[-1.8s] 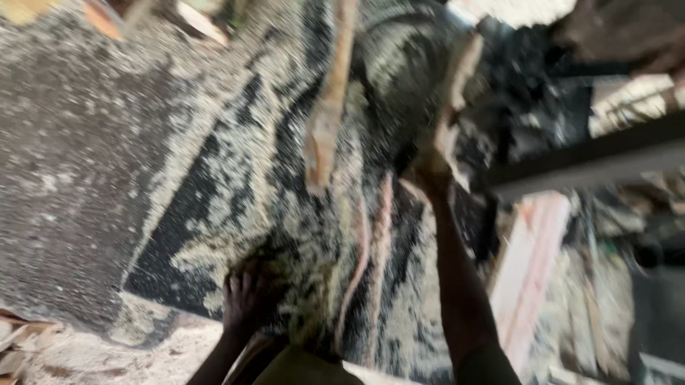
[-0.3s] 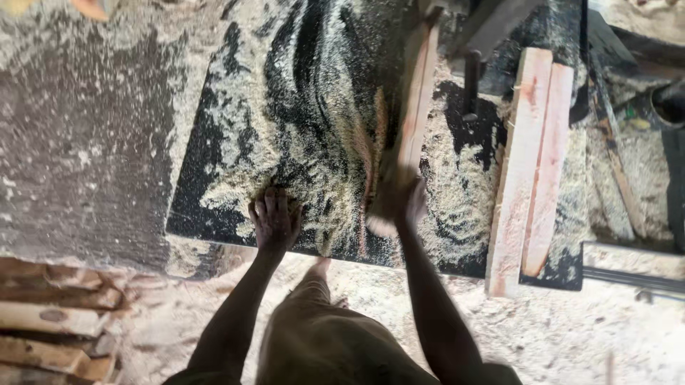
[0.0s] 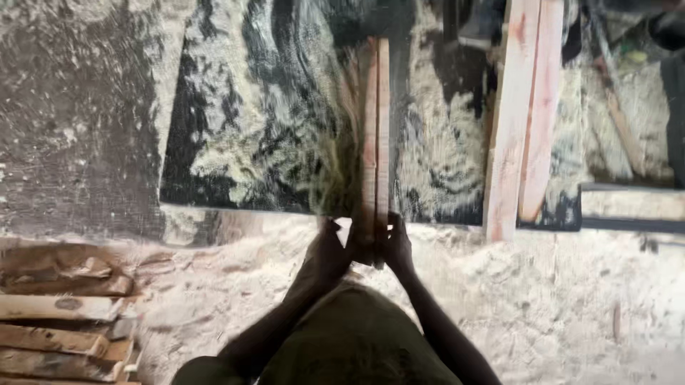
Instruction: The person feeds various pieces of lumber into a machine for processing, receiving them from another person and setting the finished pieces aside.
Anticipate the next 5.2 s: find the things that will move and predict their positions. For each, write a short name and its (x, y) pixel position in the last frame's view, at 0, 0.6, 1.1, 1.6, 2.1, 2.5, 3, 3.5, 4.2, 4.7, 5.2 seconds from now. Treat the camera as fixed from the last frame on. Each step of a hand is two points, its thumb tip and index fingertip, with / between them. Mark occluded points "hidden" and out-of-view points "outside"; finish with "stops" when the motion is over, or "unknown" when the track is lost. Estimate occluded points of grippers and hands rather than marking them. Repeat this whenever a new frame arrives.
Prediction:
reddish wood slab with bark: (367, 150) (315, 190) (308, 85) (322, 14) outside outside hidden hidden hidden hidden hidden
pink sawn plank: (383, 144) (405, 189) (453, 168) (549, 101) (560, 114) stops
long pale wood slab: hidden hidden hidden hidden (413, 64) (407, 46) (413, 44) (415, 33) (399, 112) (381, 146) (292, 16)
pale plank with red stain: hidden hidden hidden hidden (431, 43) (424, 25) (427, 31) (432, 20) (421, 112) (449, 165) (499, 167)
left hand: (360, 237)/(331, 214) (307, 236)/(343, 233) (293, 176)/(263, 166) (295, 148)/(276, 135) (409, 65)/(381, 36) (426, 67)/(405, 29) (431, 100)/(409, 58) (427, 119)/(408, 74) (413, 207)/(390, 176) (386, 202)/(370, 185) (337, 136)/(307, 110)
right hand: (384, 216)/(393, 211) (416, 254)/(425, 242) (430, 250)/(457, 230) (498, 176)/(534, 156) (406, 98)/(436, 76) (404, 103)/(424, 94) (404, 128)/(427, 117) (405, 140)/(425, 131) (386, 240)/(405, 218) (429, 273)/(457, 252) (454, 252)/(474, 247)

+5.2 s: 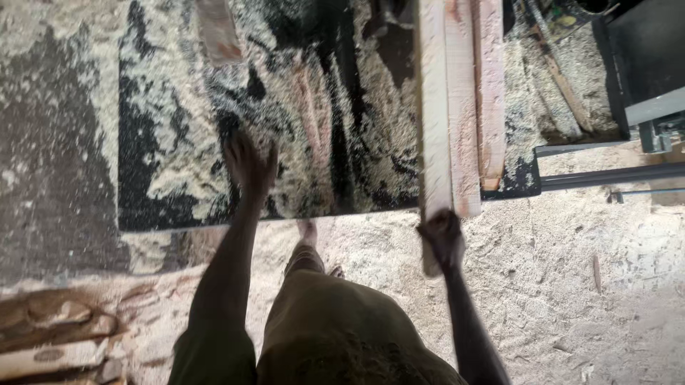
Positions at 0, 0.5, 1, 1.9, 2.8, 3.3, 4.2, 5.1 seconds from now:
pale plank with red stain: (435, 134) (447, 84) (453, 84) stops
thin pink wood strip: hidden hidden hidden outside (330, 100) (321, 158) (386, 86) (531, 30)
pink plank with dark knots: hidden hidden (340, 20) (351, 12) (348, 90) (358, 141) (487, 70) (487, 70)
left hand: (274, 138)/(239, 119) (269, 175)/(239, 155) (276, 174)/(253, 160) (366, 63)/(337, 41) (370, 162)/(337, 142) (343, 213)/(340, 204) (352, 195)/(343, 187) (349, 173)/(332, 146)
right hand: (415, 227)/(436, 218) (400, 169)/(426, 140) (348, 104)/(363, 80) (356, 94)/(373, 92) (359, 192)/(371, 177) (372, 230)/(393, 212) (409, 187)/(422, 161) (539, 109)/(572, 80)

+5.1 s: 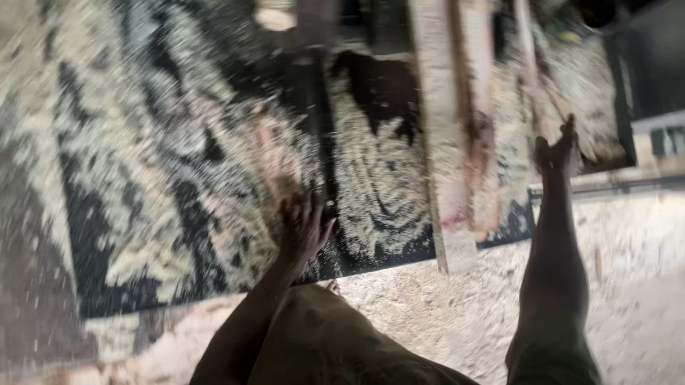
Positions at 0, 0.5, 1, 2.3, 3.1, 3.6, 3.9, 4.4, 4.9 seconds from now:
thin pink wood strip: (527, 59) (518, 86) stops
thick pale slab with bark: hidden (296, 44) (298, 35) (291, 213) (226, 130) (120, 39) stops
cream plank with tapered end: hidden (319, 34) (317, 32) (349, 192) (344, 182) (344, 177) (445, 136) (449, 108) (448, 105)
left hand: (333, 220)/(313, 192) (323, 180)/(307, 167) (328, 101)/(301, 86) (350, 328)/(338, 276) (319, 210)/(285, 159) (230, 138)/(184, 111) (255, 221)/(226, 198) (254, 222)/(219, 200) (257, 217)/(222, 196)
right hand: (532, 140)/(568, 111) (343, 167)/(354, 136) (298, 78)/(349, 47) (383, 247)/(405, 227) (353, 267)/(393, 232) (364, 266)/(395, 229) (418, 223)/(461, 198) (423, 179)/(445, 152) (352, 237)/(359, 208)

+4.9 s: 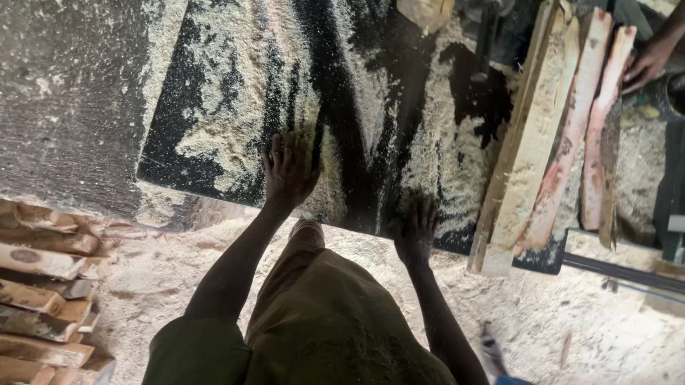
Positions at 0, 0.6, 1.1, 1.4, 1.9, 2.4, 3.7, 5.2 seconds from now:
thick orange-brown slab: (423, 13) (416, 38) (416, 35) (417, 48) (409, 68) (381, 155) outside hidden
long yellow plank: hidden (436, 55) (437, 48) (439, 53) (433, 71) (413, 158) (560, 145) (557, 156)
left hand: (320, 167)/(300, 136) (409, 101)/(385, 74) (416, 99)/(392, 78) (412, 116)/(389, 90) (397, 161)/(376, 135) (375, 260)/(353, 237) (307, 161)/(287, 132) (410, 111)/(399, 93)
right hand: (392, 220)/(410, 196) (415, 84)/(453, 64) (407, 62)/(445, 52) (406, 78)/(443, 71) (391, 118)/(425, 111) (403, 230)/(422, 222) (519, 205)/(543, 199) (404, 98)/(438, 97)

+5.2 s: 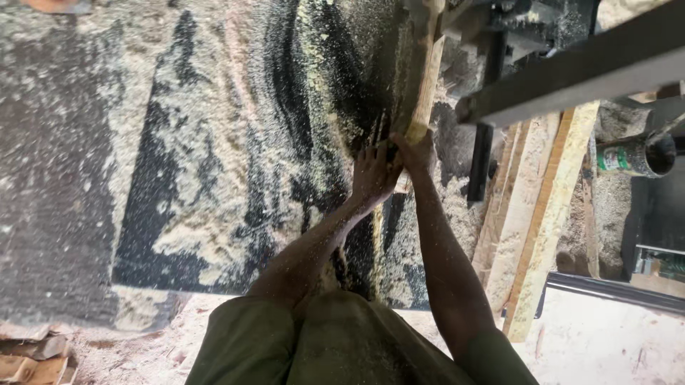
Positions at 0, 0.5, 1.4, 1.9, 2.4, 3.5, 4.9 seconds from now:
thin yellowish offcut: (405, 86) (378, 147) (318, 213) (296, 224) (399, 284) (580, 202) hidden
whitish pointed plank: (426, 91) (406, 141) (500, 219) (526, 199) stops
orange bark-edged slab: hidden hidden hidden hidden hidden (404, 98) (398, 138)
left hand: (399, 161)/(386, 140) (369, 249)/(362, 229) (332, 309)/(326, 270) (284, 289)/(319, 296) (342, 316)/(333, 312) (316, 270)/(310, 254) (377, 207)/(361, 181)
right hand: (391, 135)/(427, 127) (369, 209)/(404, 199) (455, 289)/(496, 275) (419, 242)/(450, 225) (403, 355)/(394, 309) (538, 235)/(570, 220) (372, 174)/(400, 170)

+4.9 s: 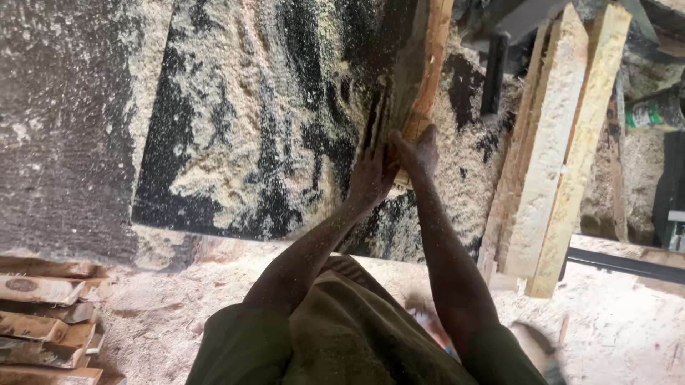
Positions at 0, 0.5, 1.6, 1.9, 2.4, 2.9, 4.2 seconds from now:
orange bark-edged slab: (420, 86) (405, 158) (328, 116) (273, 37) (298, 0) (298, 0) hidden
yellow sawn plank: (436, 86) (428, 163) (418, 228) (413, 227) (552, 217) (602, 196) (590, 175)
left hand: (399, 162)/(383, 138) (373, 268)/(361, 245) (313, 141)/(321, 145) (300, 72)/(252, 50) (323, 187)/(297, 159) (331, 192)/(306, 163) (315, 194)/(288, 167)
right hand: (394, 133)/(422, 131) (373, 237)/(406, 224) (396, 295)/(428, 278) (400, 296)/(432, 274) (485, 286)/(516, 274) (555, 234)/(584, 218) (385, 226)/(406, 196)

